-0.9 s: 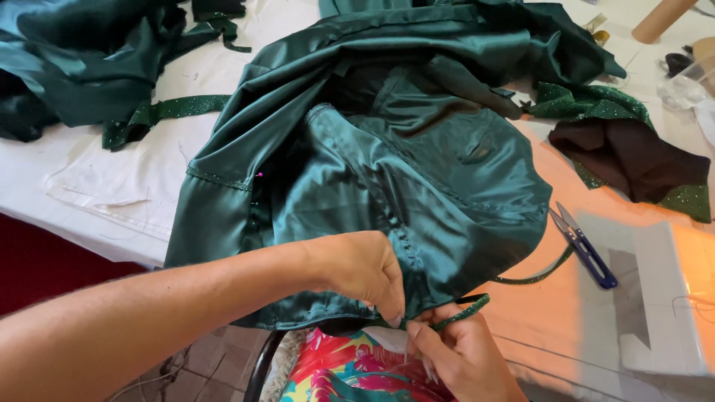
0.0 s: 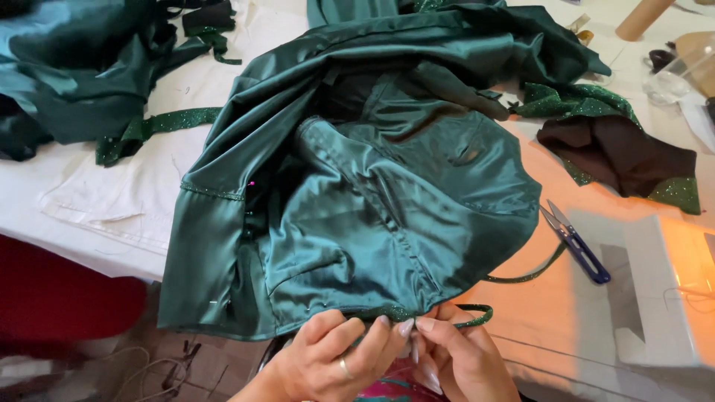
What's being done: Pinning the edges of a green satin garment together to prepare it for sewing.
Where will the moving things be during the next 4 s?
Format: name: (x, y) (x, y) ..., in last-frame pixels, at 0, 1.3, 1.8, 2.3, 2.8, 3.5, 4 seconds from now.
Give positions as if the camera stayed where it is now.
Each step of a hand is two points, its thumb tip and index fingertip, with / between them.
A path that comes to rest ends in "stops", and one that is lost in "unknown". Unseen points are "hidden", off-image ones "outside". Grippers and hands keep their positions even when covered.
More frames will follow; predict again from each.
green satin garment: (363, 184) (365, 183) (355, 176) (336, 183) (337, 184) (337, 184) (344, 188)
thin glittery green strap: (471, 322) (467, 299) (455, 295) (409, 216) (421, 225) (441, 249) (474, 366)
left hand: (406, 335)/(404, 328) (400, 311)/(399, 306) (386, 304)/(391, 293) (386, 289)/(368, 287) (388, 289)/(379, 287) (396, 302)/(388, 295) (376, 368)/(380, 355)
right hand: (419, 318)/(428, 341) (409, 306)/(428, 331) (429, 343)/(426, 300) (402, 251)/(403, 249) (404, 298)/(399, 279) (416, 306)/(418, 289) outside/(503, 392)

